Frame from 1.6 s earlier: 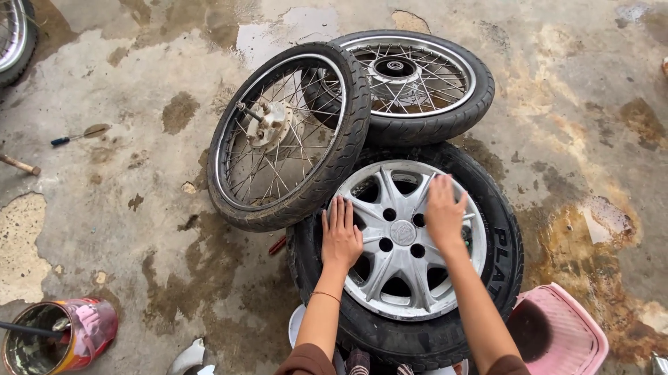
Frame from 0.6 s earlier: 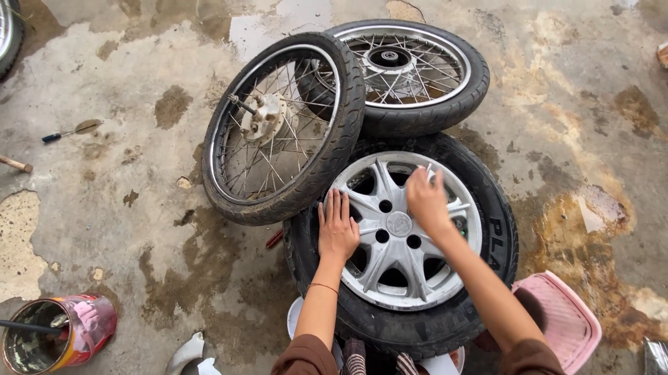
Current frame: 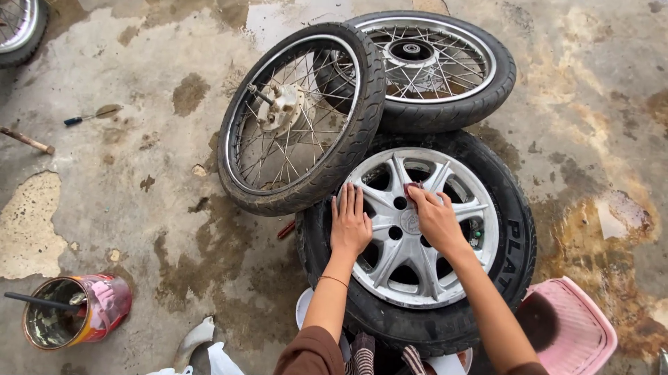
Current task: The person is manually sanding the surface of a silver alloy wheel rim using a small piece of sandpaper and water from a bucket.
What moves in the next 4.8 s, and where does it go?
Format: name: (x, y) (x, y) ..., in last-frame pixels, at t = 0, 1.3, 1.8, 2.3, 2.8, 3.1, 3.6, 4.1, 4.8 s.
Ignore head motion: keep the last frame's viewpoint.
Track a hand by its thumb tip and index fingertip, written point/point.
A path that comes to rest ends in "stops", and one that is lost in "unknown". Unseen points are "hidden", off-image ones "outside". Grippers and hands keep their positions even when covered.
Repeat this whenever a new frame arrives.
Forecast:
small dark red folded sandpaper: (411, 189) (550, 314) (572, 310) (434, 180) (435, 173) (410, 205) (415, 200) (392, 187) hidden
right hand: (419, 204)/(410, 190) (553, 310)/(547, 305) (594, 309)/(590, 311) (434, 201)/(432, 178) (441, 186)/(437, 172) (420, 216)/(408, 202) (428, 219)/(410, 202) (400, 204)/(389, 192) (418, 214)/(391, 196)

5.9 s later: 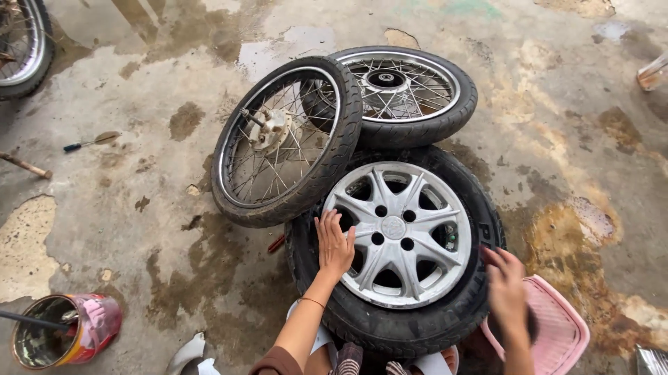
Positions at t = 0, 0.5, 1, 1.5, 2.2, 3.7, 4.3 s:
small dark red folded sandpaper: (487, 255) (513, 318) (452, 215) hidden hidden hidden hidden
right hand: (493, 266)/(488, 251) (514, 319)/(514, 310) (449, 227)/(452, 209) (437, 237)/(440, 214) (413, 238)/(415, 204) (400, 240)/(393, 212) (385, 259)/(377, 234)

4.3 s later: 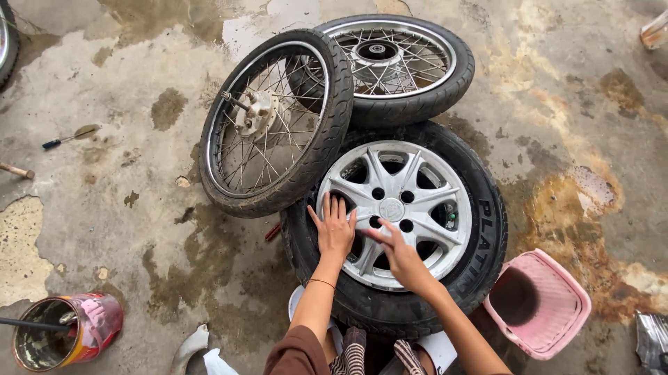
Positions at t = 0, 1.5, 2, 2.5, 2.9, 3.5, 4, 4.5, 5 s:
small dark red folded sandpaper: hidden hidden hidden (515, 278) (506, 281) (521, 286) (434, 215) (383, 220) (381, 243)

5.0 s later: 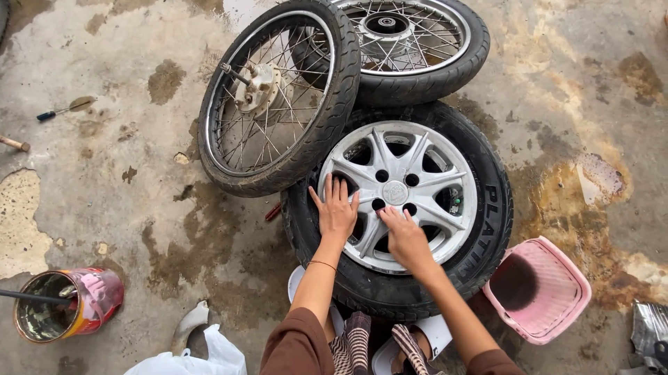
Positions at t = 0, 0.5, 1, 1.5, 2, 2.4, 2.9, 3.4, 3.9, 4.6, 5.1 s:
small dark red folded sandpaper: (382, 228) (380, 253) hidden hidden hidden hidden hidden hidden hidden (520, 247) (514, 277)
right hand: (393, 229)/(378, 211) (398, 272)/(379, 254) (371, 255)/(360, 240) (373, 247)/(361, 236) (372, 259)/(355, 242) (379, 245)/(365, 222) (408, 229)/(398, 201) (410, 240)/(400, 220) (395, 247)/(383, 222) (514, 256)/(527, 239) (513, 282)/(521, 275)

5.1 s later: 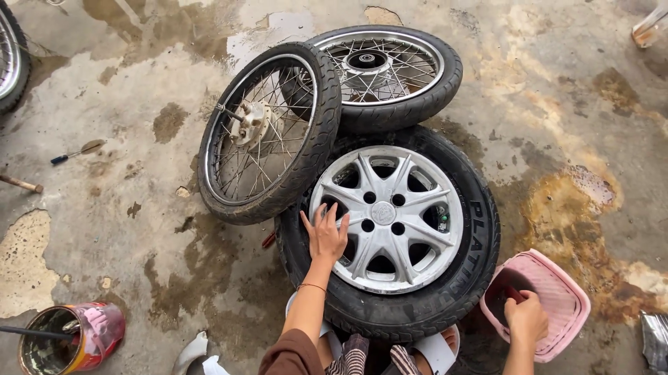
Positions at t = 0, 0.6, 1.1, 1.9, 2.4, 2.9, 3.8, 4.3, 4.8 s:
small dark red folded sandpaper: (514, 295) (512, 298) (521, 290) (525, 284) (513, 248) (371, 229) hidden hidden hidden
right hand: (513, 301)/(521, 292) (514, 301)/(519, 293) (513, 286)/(524, 284) (523, 288)/(536, 285) (511, 263)/(523, 265) (376, 256)/(371, 227) (397, 243)/(388, 233) (383, 262)/(374, 243) (394, 244)/(378, 217)

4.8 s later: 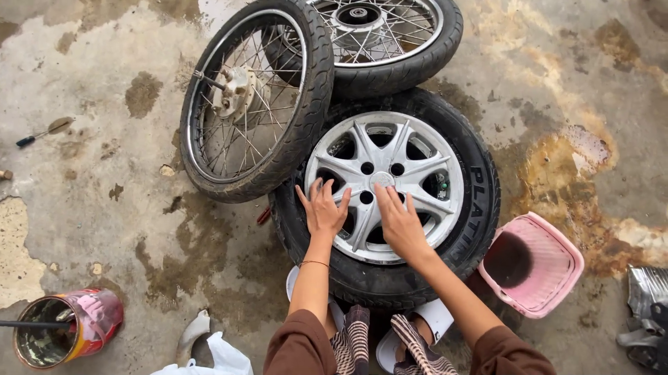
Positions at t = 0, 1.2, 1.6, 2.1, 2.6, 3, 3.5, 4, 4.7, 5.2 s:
small dark red folded sandpaper: hidden hidden (509, 246) (501, 255) (497, 211) (390, 174) (385, 180) (386, 181) (386, 181) (380, 174)
right hand: (391, 214)/(375, 187) (501, 255)/(481, 226) (505, 251)/(517, 236) (504, 263)/(504, 245) (492, 218)/(502, 211) (390, 197)/(389, 172) (390, 206)/(384, 183) (396, 209)/(383, 183) (395, 209)/(383, 183) (383, 198)/(374, 175)

